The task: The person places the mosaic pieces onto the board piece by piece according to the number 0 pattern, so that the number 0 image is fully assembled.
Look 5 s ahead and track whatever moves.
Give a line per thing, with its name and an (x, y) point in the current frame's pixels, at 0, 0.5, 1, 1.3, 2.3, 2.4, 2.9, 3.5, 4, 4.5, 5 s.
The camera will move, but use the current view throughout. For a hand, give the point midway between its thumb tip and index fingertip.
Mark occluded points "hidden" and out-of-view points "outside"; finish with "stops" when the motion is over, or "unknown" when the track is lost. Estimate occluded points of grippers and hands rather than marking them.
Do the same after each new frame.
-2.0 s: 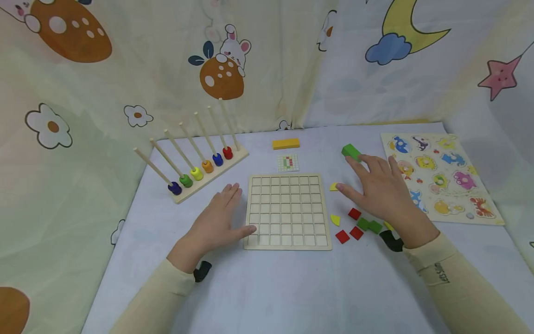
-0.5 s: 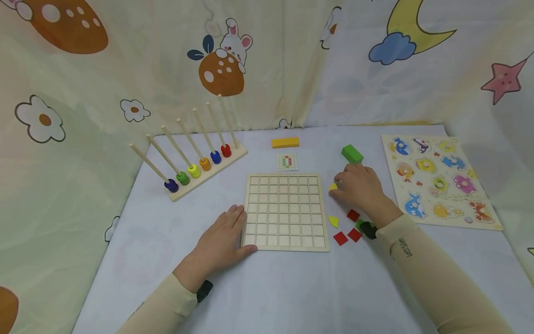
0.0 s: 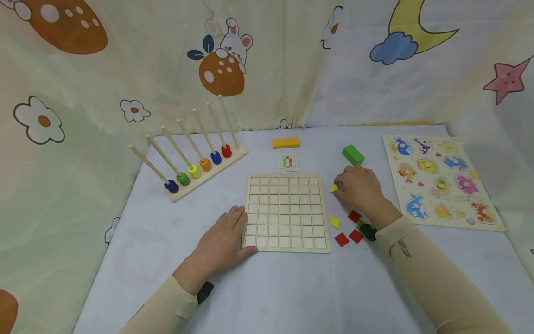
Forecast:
yellow quarter-circle mosaic tile: (334, 188) (333, 188) (332, 187) (331, 185) (297, 182) (293, 183) (276, 184) (273, 186) stops
right hand: (338, 190) (338, 191) (338, 190) (336, 188) (301, 185) (297, 185) (279, 188) (275, 189) stops

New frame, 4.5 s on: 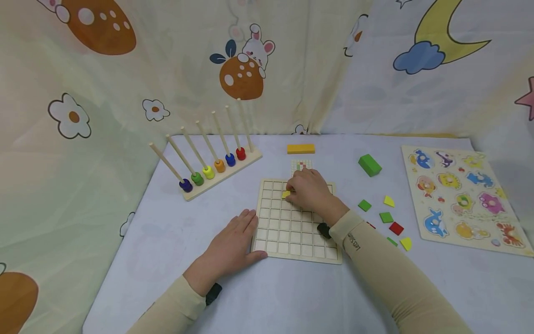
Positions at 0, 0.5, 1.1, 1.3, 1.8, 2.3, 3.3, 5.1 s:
right hand: (288, 196) (288, 197) (289, 193) (292, 189) (299, 186) (315, 177) (368, 174) (389, 202)

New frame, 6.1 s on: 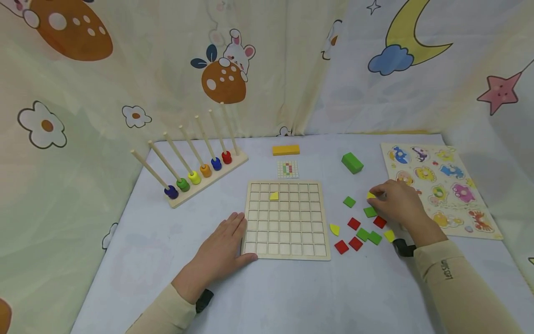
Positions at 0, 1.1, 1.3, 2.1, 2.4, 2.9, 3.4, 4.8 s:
yellow quarter-circle mosaic tile: (370, 196) (364, 189) (358, 186) (335, 181) (328, 181) (312, 184) (302, 190) (293, 196)
right hand: (373, 199) (365, 192) (360, 189) (338, 183) (329, 183) (313, 187) (301, 192) (293, 199)

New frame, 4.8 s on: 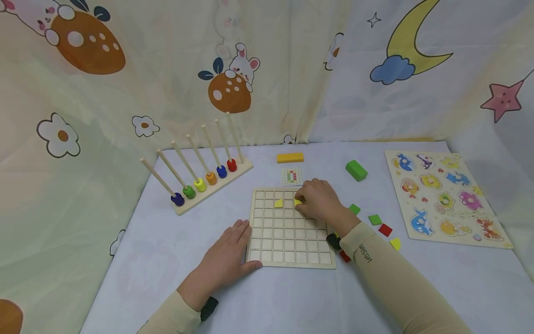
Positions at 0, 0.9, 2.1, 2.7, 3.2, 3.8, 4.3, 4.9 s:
right hand: (297, 206) (297, 206) (300, 196) (315, 184) (340, 180) (364, 202) (365, 221) (363, 231)

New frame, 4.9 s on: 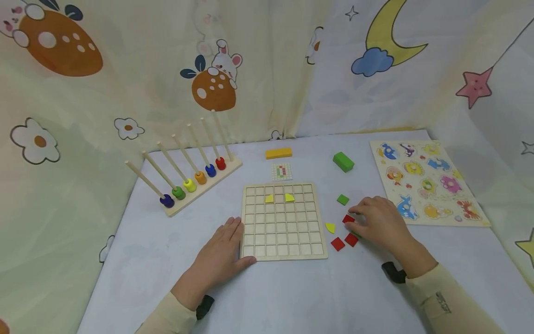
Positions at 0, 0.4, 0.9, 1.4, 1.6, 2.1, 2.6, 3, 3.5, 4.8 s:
red square mosaic tile: (348, 219) (348, 219) (348, 220) (344, 215) (341, 211) (325, 203) (306, 196) (294, 192) (284, 191) (278, 197)
right hand: (352, 221) (352, 224) (352, 225) (348, 219) (344, 216) (329, 207) (309, 199) (296, 196) (286, 195) (282, 202)

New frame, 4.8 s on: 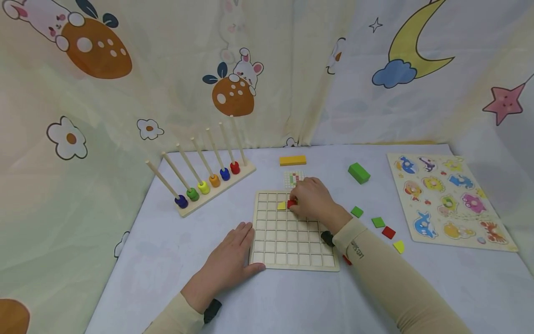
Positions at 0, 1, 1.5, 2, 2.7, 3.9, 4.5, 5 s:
right hand: (295, 209) (292, 207) (290, 206) (305, 196) (340, 196) (390, 230) (394, 237) (393, 239)

